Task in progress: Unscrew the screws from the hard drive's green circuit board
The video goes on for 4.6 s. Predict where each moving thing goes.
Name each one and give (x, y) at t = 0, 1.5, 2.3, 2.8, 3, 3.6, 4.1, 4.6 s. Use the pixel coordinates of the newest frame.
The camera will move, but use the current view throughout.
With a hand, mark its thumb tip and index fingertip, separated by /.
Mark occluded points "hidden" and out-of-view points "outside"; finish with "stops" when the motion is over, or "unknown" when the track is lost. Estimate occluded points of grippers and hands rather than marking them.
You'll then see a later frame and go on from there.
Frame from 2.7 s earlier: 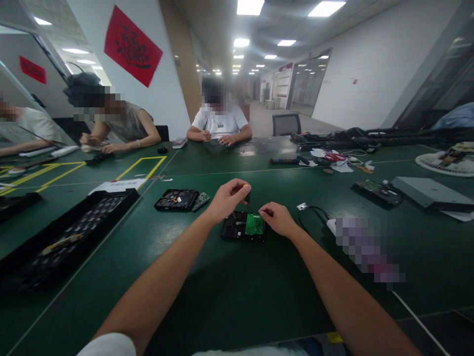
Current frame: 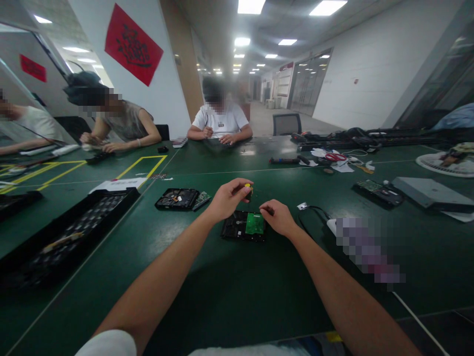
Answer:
right hand: (262, 210)/(260, 210) (251, 209)/(250, 210) (250, 209)/(250, 211) (250, 208)/(250, 210) (250, 209)/(250, 210) (250, 208)/(250, 210) (258, 206)/(254, 205) (260, 211)/(260, 215)

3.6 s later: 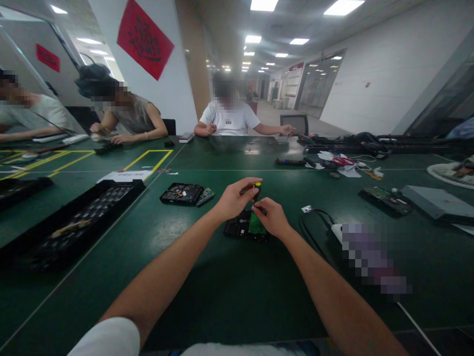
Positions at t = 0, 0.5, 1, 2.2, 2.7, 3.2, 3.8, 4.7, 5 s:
left hand: (256, 191)/(262, 181) (256, 191)/(260, 182) (255, 188)/(258, 179) (258, 189)/(261, 185) (257, 191)/(257, 185) (258, 191)/(254, 186) (257, 187)/(256, 185) (258, 190)/(253, 186) (256, 187)/(260, 183)
right hand: (254, 208)/(254, 210) (263, 206)/(258, 205) (264, 212)/(264, 215) stops

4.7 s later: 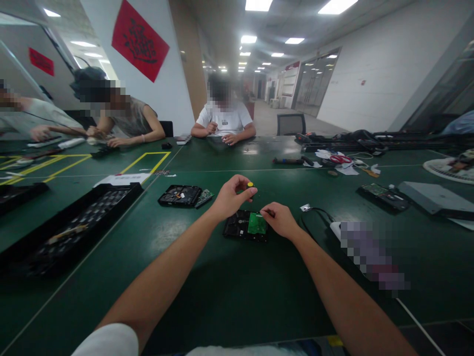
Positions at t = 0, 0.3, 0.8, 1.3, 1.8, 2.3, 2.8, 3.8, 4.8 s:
yellow and black screwdriver: (250, 193) (252, 192) (252, 194) (251, 194) (252, 191) (253, 194) (248, 188) (279, 194) (272, 204)
left hand: (256, 190)/(251, 185) (254, 187)/(258, 182) (258, 191)/(254, 186) (259, 194)/(254, 189) (251, 181)/(257, 182) (259, 193)/(254, 188) (251, 183)/(253, 179) (256, 197)/(253, 202) (264, 198)/(263, 200)
right hand: (263, 211)/(262, 214) (264, 212)/(262, 214) (263, 212)/(262, 214) (263, 211)/(262, 214) (263, 211)/(262, 214) (263, 211)/(262, 214) (268, 202)/(265, 202) (278, 197)/(280, 190) (271, 204)/(266, 197)

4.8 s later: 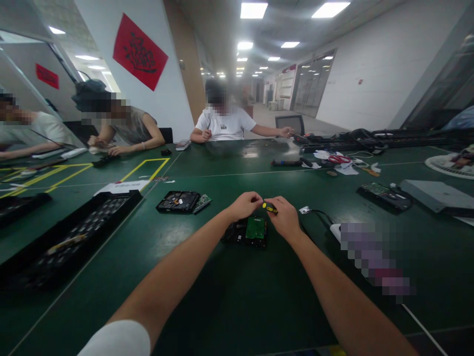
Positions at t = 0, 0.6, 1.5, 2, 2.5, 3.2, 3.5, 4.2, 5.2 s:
black hard drive with green circuit board: (246, 231) (246, 231) (246, 231) (246, 231) (245, 231) (244, 227) (243, 220) stops
left hand: (262, 201)/(262, 203) (263, 199)/(263, 202) (264, 202)/(269, 202) (256, 216)/(256, 207) (252, 245)/(240, 214) (245, 240)/(230, 209) (241, 234)/(233, 208) (251, 235)/(249, 215) (250, 234)/(252, 218)
right hand: (270, 207)/(265, 201) (269, 205)/(266, 205) (270, 206)/(266, 201) (269, 212)/(268, 209) (268, 212)/(271, 213) (266, 214)/(269, 215) (267, 215)/(270, 216) stops

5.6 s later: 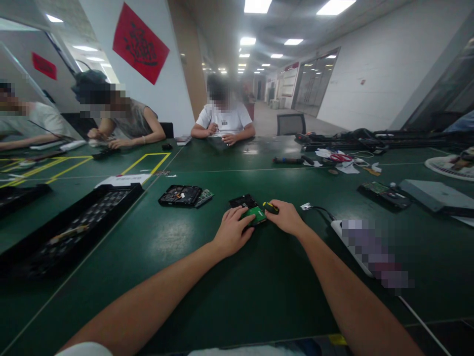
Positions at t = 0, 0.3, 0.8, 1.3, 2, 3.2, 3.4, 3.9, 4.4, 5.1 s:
right hand: (267, 212)/(270, 213) (267, 212)/(270, 214) (268, 209)/(271, 213) (267, 212)/(270, 213) (263, 214)/(266, 216) (263, 214)/(264, 214) (263, 215)/(265, 215) (264, 214)/(265, 214) (264, 214)/(265, 214) (269, 203)/(270, 202)

